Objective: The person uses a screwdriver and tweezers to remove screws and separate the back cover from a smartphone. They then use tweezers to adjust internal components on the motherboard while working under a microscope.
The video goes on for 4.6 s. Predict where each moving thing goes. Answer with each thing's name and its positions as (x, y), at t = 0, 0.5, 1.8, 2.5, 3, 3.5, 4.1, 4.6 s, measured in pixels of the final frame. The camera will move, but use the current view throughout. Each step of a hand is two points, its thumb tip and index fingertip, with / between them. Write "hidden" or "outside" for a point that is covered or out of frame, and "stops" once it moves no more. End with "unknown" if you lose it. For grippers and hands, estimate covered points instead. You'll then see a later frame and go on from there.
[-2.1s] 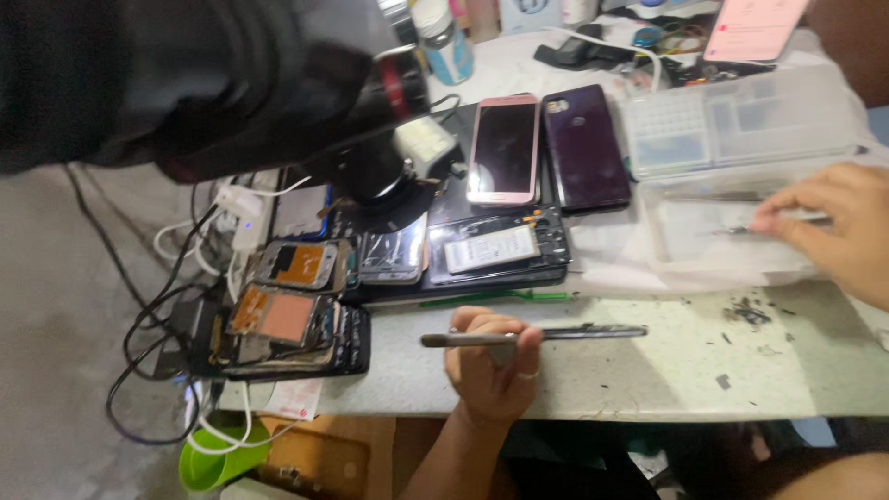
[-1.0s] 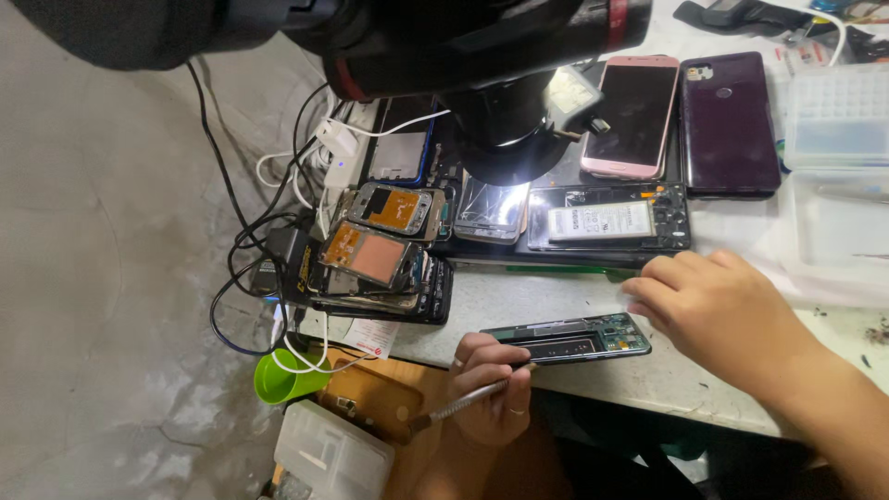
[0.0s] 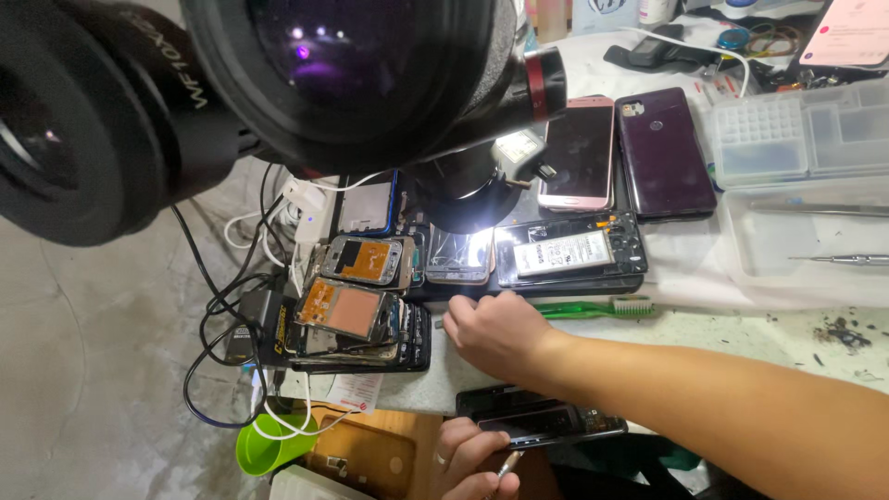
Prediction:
opened black smartphone: (539, 418) (560, 423) (735, 365) (755, 299) (747, 302) (744, 292) (747, 300) (743, 301)
small metal-handled brush: (506, 468) (513, 492) (637, 337) (670, 257) (652, 251) (636, 259) (663, 253) (658, 254)
green toothbrush: (576, 308) (592, 312) (856, 227) stops
double-ended metal pry tool: (447, 324) (493, 355) hidden (886, 235) (878, 225) (848, 239) (840, 267) (827, 276)
left hand: (518, 475)/(486, 471) (542, 484)/(509, 479) (695, 353)/(668, 340) (726, 286)/(702, 273) (711, 286)/(689, 269) (696, 276)/(685, 260) (708, 285)/(695, 271) (706, 286)/(693, 277)
right hand: (467, 331)/(472, 327) (510, 358)/(498, 348) outside (842, 257)/(823, 242) (832, 235)/(817, 238) (805, 259)/(798, 250) (783, 287)/(785, 272) (770, 291)/(780, 274)

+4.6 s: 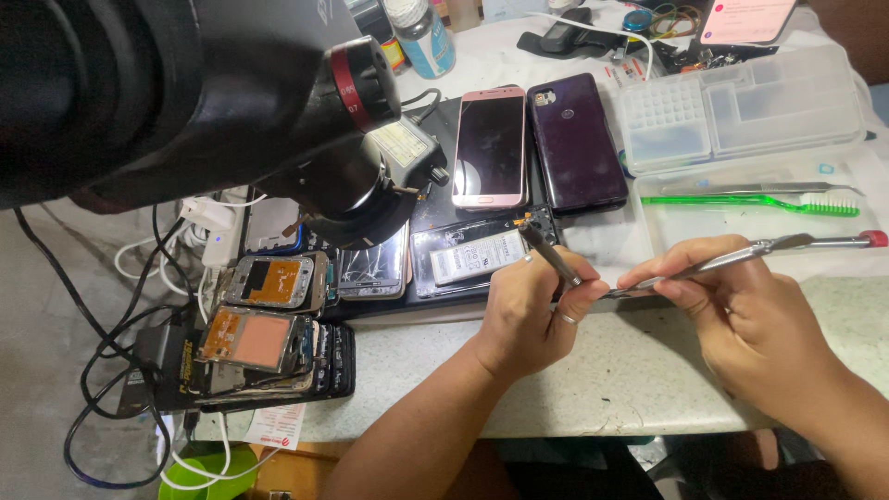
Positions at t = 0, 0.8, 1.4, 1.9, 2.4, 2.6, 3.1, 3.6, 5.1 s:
opened black smartphone: (636, 299) (635, 304) (623, 310) (616, 313) (613, 314) (604, 311) (602, 312) (601, 319) (590, 318)
small metal-handled brush: (550, 254) (550, 263) (555, 272) (555, 260) (543, 257) (528, 244) (565, 255) (555, 249) (526, 228)
double-ended metal pry tool: (715, 264) (667, 258) (664, 267) (662, 286) (665, 274) (663, 270) (666, 271) (657, 290) (642, 282)
left hand: (600, 284)/(586, 276) (603, 290)/(585, 283) (592, 292)/(579, 289) (588, 290)/(572, 285) (572, 281)/(561, 283) (559, 272)/(548, 271) (569, 289)/(561, 286) (568, 291)/(552, 291) (552, 281)/(536, 280)
right hand: (664, 284)/(672, 265) (637, 293)/(634, 263) (637, 300)/(634, 272) (623, 306)/(622, 293) (614, 295)/(622, 281) (613, 291)/(619, 277) (619, 291)/(622, 277) (606, 302)/(603, 300) (594, 294)/(600, 284)

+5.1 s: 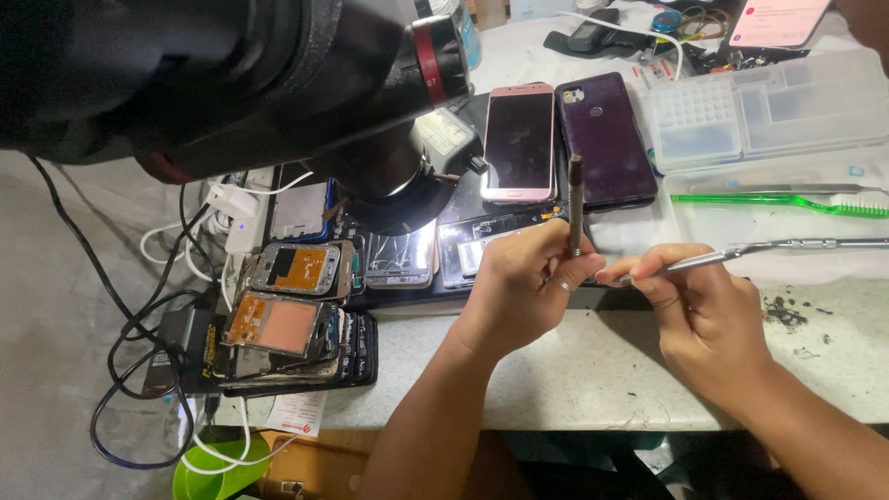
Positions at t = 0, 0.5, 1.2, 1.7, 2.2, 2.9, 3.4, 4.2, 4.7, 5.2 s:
small metal-handled brush: (575, 207) (575, 210) (573, 220) (571, 223) (572, 233) (573, 227) (576, 228) (580, 230) (562, 229) (570, 243)
double-ended metal pry tool: (690, 262) (686, 260) (701, 239) (823, 241) (747, 246) (709, 252) (699, 271) (685, 288) (676, 285) (674, 283)
left hand: (599, 260)/(583, 259) (598, 263)/(580, 257) (596, 274)/(576, 262) (592, 278)/(575, 266) (595, 281)/(577, 271) (595, 278)/(579, 270) (598, 279)/(582, 274) (597, 280)/(581, 277) (589, 273)/(576, 267) (584, 281)/(577, 276)
right hand: (639, 275)/(646, 264) (632, 273)/(637, 265) (638, 260)/(643, 241) (766, 285)/(770, 214) (733, 253)/(705, 253) (652, 273)/(658, 260) (655, 291)/(665, 277) (640, 299)/(642, 280) (626, 297)/(632, 281) (624, 290)/(634, 277)

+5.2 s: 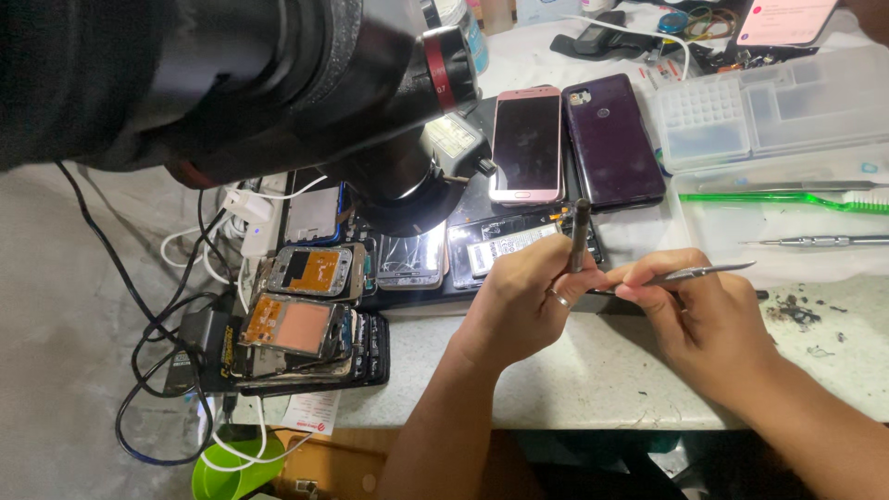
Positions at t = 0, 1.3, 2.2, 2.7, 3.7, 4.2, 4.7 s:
opened black smartphone: (645, 303) (647, 305) (630, 302) stops
small metal-handled brush: (579, 236) (565, 231) (557, 236) (530, 202) (525, 228) (544, 239) (554, 219)
double-ended metal pry tool: (683, 275) (675, 272) (667, 272) (670, 273) (672, 256) (672, 254) (668, 262)
left hand: (593, 274)/(586, 269) (599, 275)/(579, 275) (576, 272)/(567, 268) (571, 255)/(557, 249) (566, 264)/(551, 257) (571, 269)/(561, 261) (575, 263)/(562, 258)

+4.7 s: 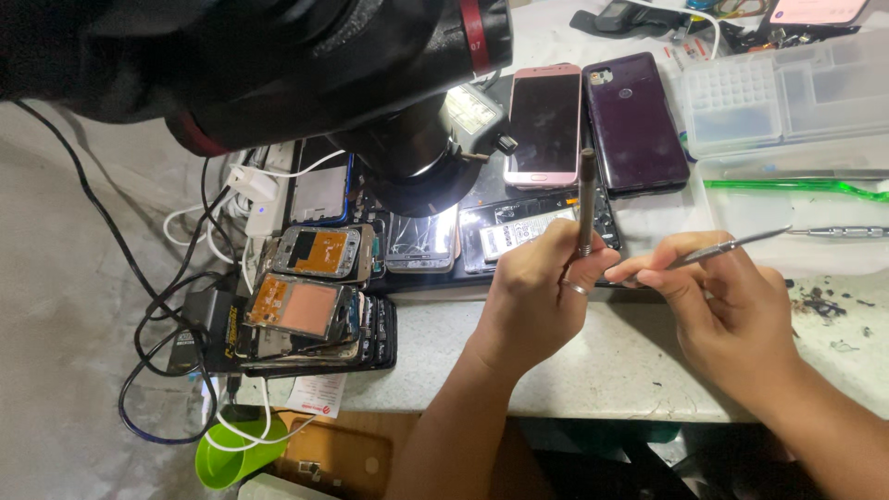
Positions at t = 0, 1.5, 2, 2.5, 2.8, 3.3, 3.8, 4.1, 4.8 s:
opened black smartphone: (661, 293) (653, 293) (646, 276) (648, 275) (646, 276) (642, 267) (645, 272) (644, 275) (649, 279)
small metal-handled brush: (585, 204) (537, 239) (533, 231) (535, 222) (530, 212) (519, 219) (523, 222) (530, 231) (513, 227)
double-ended metal pry tool: (704, 253) (674, 265) (672, 234) (664, 228) (664, 233) (692, 204) (673, 229) (655, 251) (639, 229)
left hand: (605, 252)/(592, 246) (579, 267)/(569, 257) (576, 259)/(566, 247) (582, 254)/(571, 247) (579, 251)/(566, 246) (573, 245)/(560, 243) (579, 246)/(568, 244) (581, 252)/(570, 248) (569, 248)/(558, 247)
right hand: (655, 270)/(657, 262) (627, 280)/(630, 269) (628, 258)/(634, 247) (619, 256)/(630, 245) (620, 258)/(622, 255) (641, 229)/(644, 222) (630, 248)/(630, 246) (613, 262)/(622, 253) (605, 255)/(615, 250)

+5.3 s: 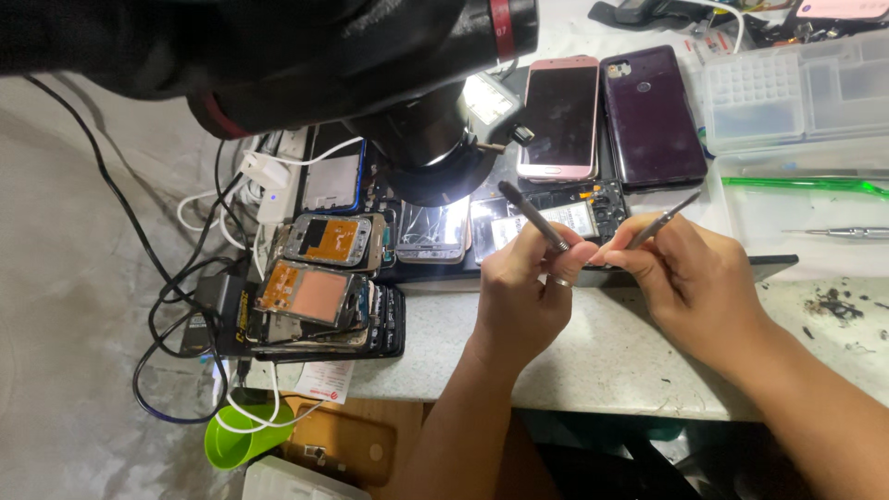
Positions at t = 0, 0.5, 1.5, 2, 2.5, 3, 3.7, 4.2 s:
opened black smartphone: (661, 274) (657, 273) (657, 270) (657, 270) (659, 273) (657, 271) (661, 270) (679, 288)
small metal-handled brush: (535, 218) (534, 224) (516, 222) (510, 221) (512, 231) (512, 230) (498, 225) (505, 241)
double-ended metal pry tool: (656, 225) (661, 223) (670, 213) (685, 210) (688, 210) (672, 223) (651, 210) (667, 227)
left hand: (585, 243)/(574, 243) (588, 242)/(576, 244) (576, 239)/(565, 245) (576, 238)/(565, 244) (579, 246)/(565, 252) (579, 246)/(565, 251) (566, 243)/(559, 241) (583, 261)/(573, 258)
right hand: (616, 249)/(628, 241) (619, 245)/(633, 243) (629, 238)/(631, 238) (642, 224)/(644, 224) (640, 227)/(639, 226) (628, 241)/(627, 237) (625, 234)/(622, 234) (638, 262)/(651, 242)

